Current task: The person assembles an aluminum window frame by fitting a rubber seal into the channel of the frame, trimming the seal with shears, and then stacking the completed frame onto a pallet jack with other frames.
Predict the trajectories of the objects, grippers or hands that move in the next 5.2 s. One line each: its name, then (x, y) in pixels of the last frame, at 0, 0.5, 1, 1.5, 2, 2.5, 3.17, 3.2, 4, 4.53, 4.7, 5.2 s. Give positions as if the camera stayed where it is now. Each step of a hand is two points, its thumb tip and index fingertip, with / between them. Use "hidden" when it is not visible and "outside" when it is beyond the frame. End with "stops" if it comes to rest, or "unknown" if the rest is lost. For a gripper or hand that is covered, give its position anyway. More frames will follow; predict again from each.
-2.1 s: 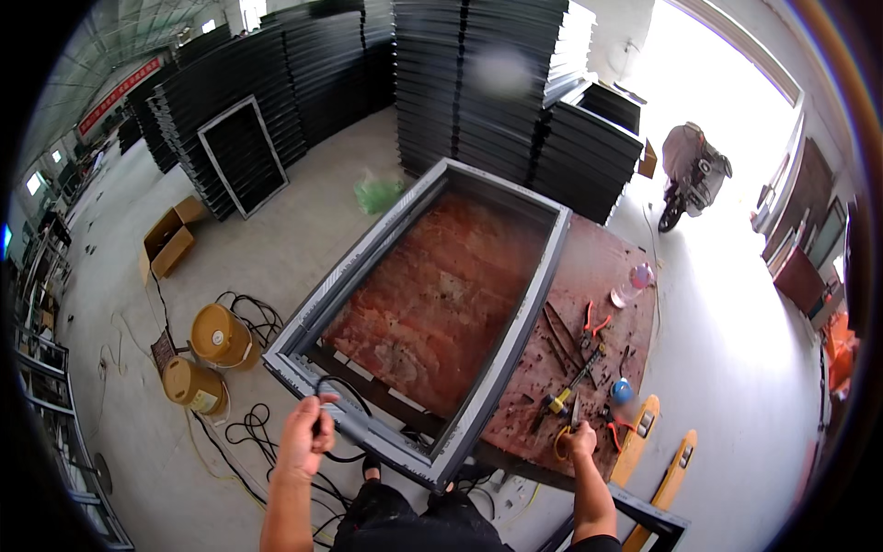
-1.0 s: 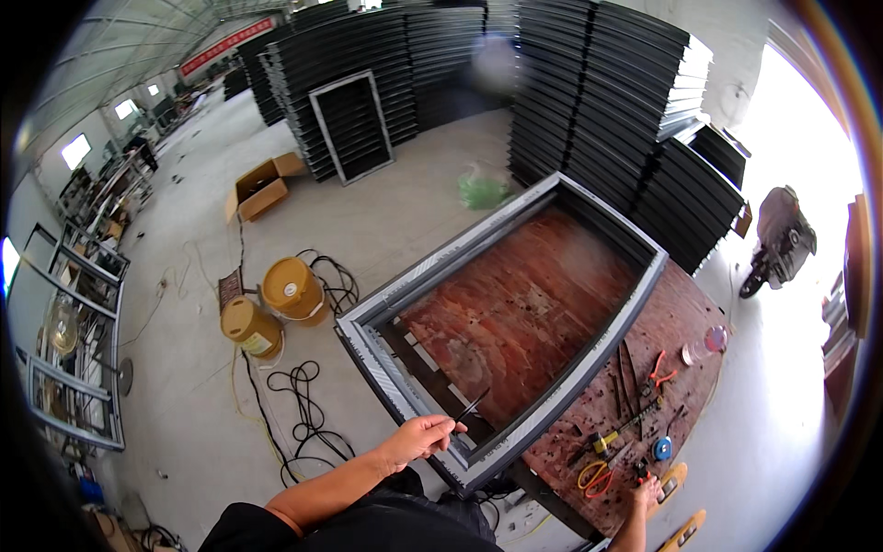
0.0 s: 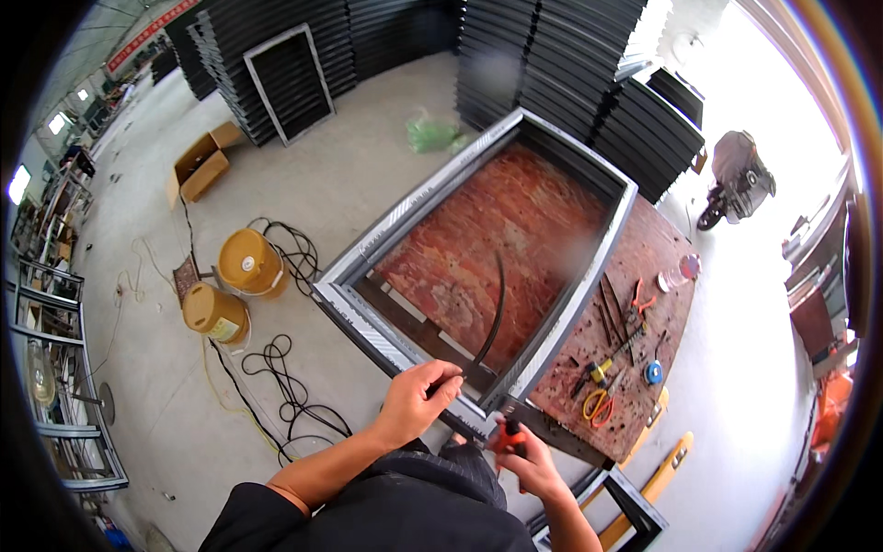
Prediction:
gray aluminum window frame: (483, 265) (483, 265) (483, 265) (483, 265) (483, 265) (489, 269) (471, 255) (470, 252) (450, 256) stops
black rubber seal strip: (469, 366) (421, 385) (429, 390) (429, 399) (346, 412) (374, 368) (323, 265) (321, 266) (302, 354) (329, 373) stops
orange-handled black shears: (510, 431) (435, 413) (438, 417) (565, 410) (584, 380) stops
left hand: (458, 382)/(457, 374) (409, 393)/(409, 382) (416, 402)/(419, 387) (430, 405)/(430, 398) (347, 404)/(360, 409) (378, 372)/(389, 369) (321, 268)/(326, 273) (320, 267)/(326, 273) (291, 341)/(297, 339) (327, 359)/(322, 352) (327, 365)/(321, 358) (330, 365)/(327, 365)
right hand: (501, 458)/(499, 429) (443, 447)/(451, 398) (453, 440)/(460, 410) (562, 423)/(571, 416) (579, 376)/(596, 341) (537, 372)/(534, 360) (406, 359)/(421, 335) (404, 355)/(420, 331) (310, 390)/(323, 380) (333, 402)/(340, 401) stops

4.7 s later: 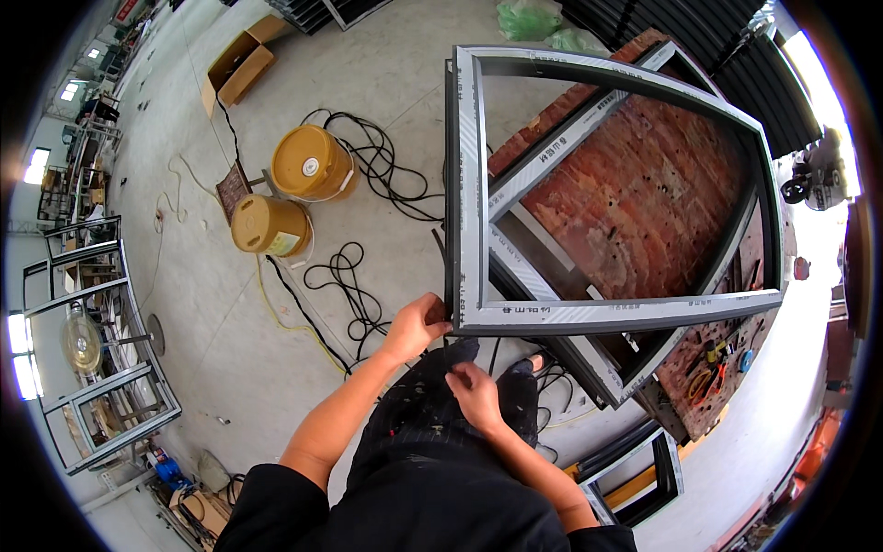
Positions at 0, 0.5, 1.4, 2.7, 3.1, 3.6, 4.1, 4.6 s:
black rubber seal strip: (447, 339) (448, 342) (462, 358) (463, 365) (469, 364) (471, 359) stops
left hand: (448, 327)/(438, 317) (449, 324)/(443, 323) (461, 302)/(460, 305) (455, 259)/(463, 278) (456, 299)/(462, 308) (457, 355)/(465, 358) stops
right hand: (449, 377)/(455, 373) (451, 375)/(457, 372) (468, 387)/(476, 381) (484, 394)/(490, 387) (491, 378)/(493, 366) (500, 367)/(494, 355) (495, 361)/(493, 348) (493, 364)/(488, 354)

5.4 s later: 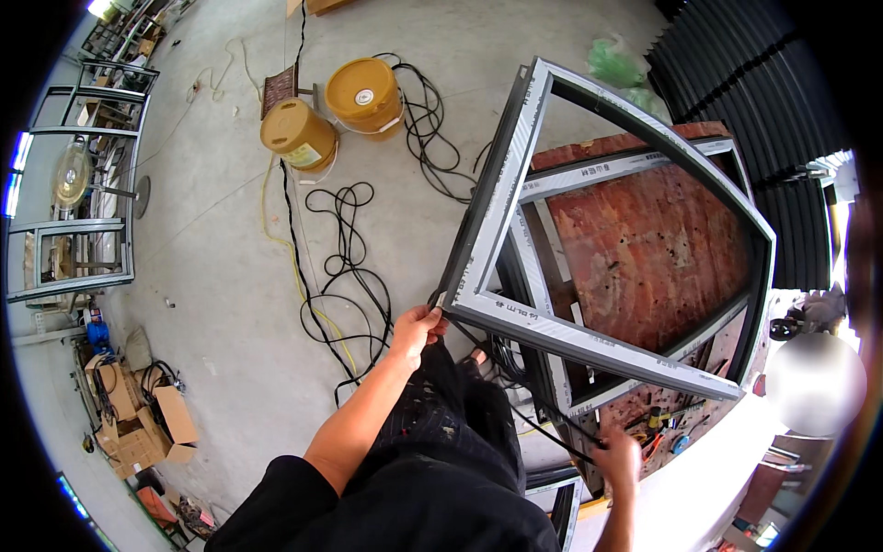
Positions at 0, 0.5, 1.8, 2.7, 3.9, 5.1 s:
gray aluminum window frame: (624, 232) (625, 233) (607, 218) (608, 242) stops
black rubber seal strip: (504, 370) (557, 350) (507, 235) (516, 273) (520, 307) (569, 393)
left hand: (439, 308)/(443, 316) (443, 305)/(447, 310) (447, 149)/(453, 159) (461, 187)/(462, 195) (498, 246)/(499, 253) (497, 252)/(499, 259)
right hand: (596, 447)/(604, 435) (665, 344)/(667, 353) (553, 309)/(558, 298) (556, 333)/(560, 325) (554, 368)/(564, 352) (640, 460)/(650, 451)

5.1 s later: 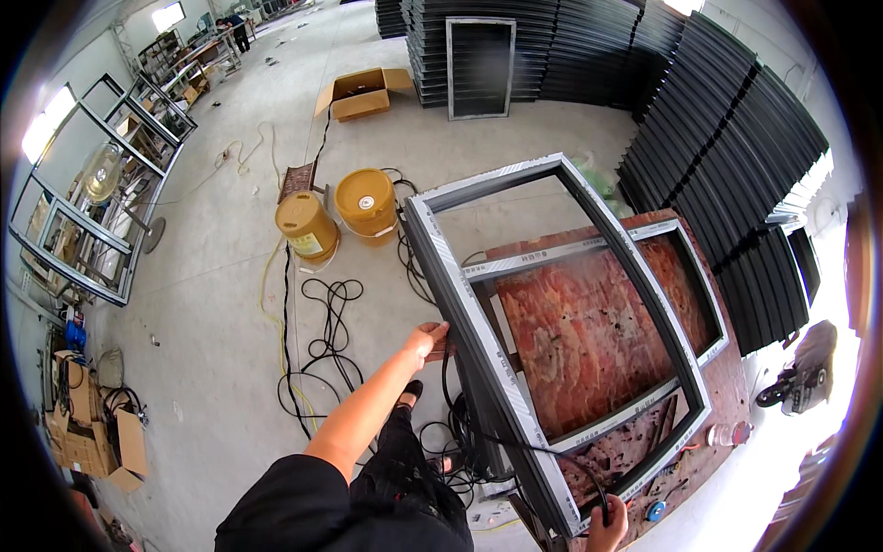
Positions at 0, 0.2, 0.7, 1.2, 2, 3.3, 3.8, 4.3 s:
black rubber seal strip: (510, 442) (518, 447) (484, 413) (496, 427) (505, 440) (491, 434) (496, 445) (499, 456)
left hand: (447, 322)/(450, 331) (444, 319)/(447, 327) (446, 311)/(448, 324) (446, 314)/(455, 322) (453, 332)/(457, 338) (453, 340)/(456, 346) (475, 387)/(470, 393) (482, 409)/(479, 416)
right hand: (597, 509)/(606, 498) (607, 545)/(618, 534) outside outside (582, 516)/(588, 510) outside stops

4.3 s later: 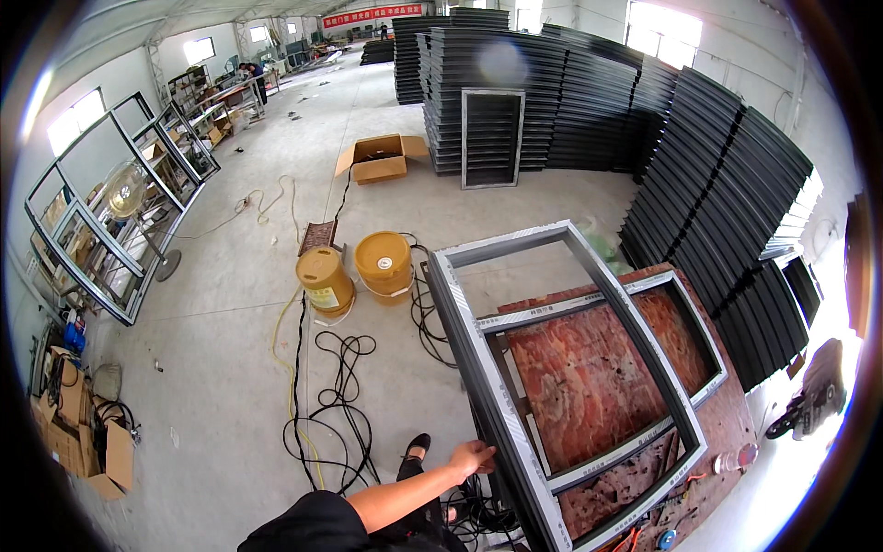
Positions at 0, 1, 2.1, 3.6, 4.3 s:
black rubber seal strip: (510, 490) (518, 495) (531, 549) (518, 523) (414, 505)
left hand: (495, 448)/(492, 455) (502, 461)/(496, 466) (506, 496)/(502, 508) (517, 359)/(485, 337) (450, 394)/(446, 396)
right hand: outside outside outside (540, 522)/(546, 515) (408, 513)/(425, 509)

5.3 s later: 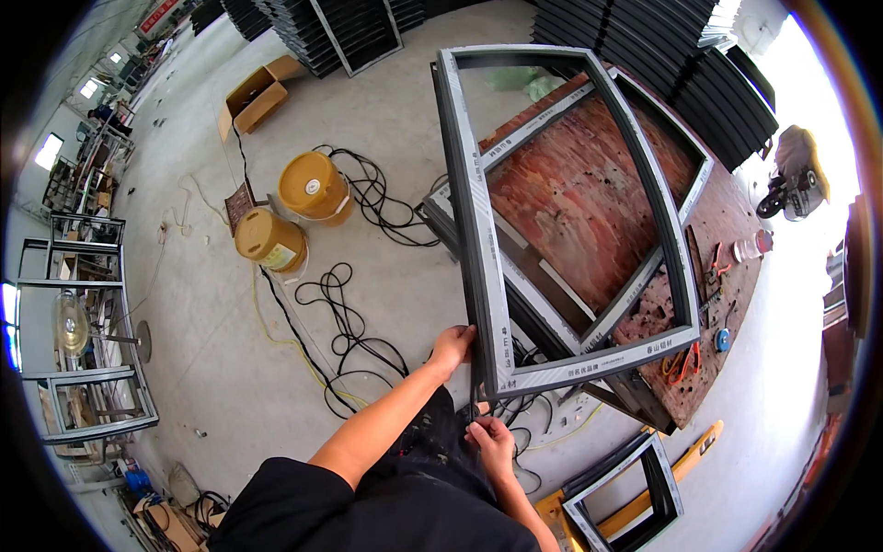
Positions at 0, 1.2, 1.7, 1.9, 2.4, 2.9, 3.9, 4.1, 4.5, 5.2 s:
orange-handled black shears: (691, 357) (691, 357) (691, 357) (687, 349) (695, 349) (575, 430) (507, 415) (506, 415) (504, 415) (714, 360)
left hand: (474, 326)/(480, 337) (481, 387)/(483, 389) (472, 401)/(475, 408) (466, 406)/(472, 410) (474, 403)/(480, 407) (478, 405)/(483, 410) (476, 407)/(472, 410) (475, 407)/(471, 410) (474, 408)/(473, 409) (480, 403)/(480, 399)
right hand: (475, 426)/(474, 424) (473, 419)/(473, 414) (577, 416)/(579, 410) (674, 366)/(680, 359) (692, 353)/(699, 353) (570, 445)/(572, 434) (501, 428)/(506, 418) (500, 427)/(507, 418) (500, 425)/(512, 417) (697, 376)/(707, 369)

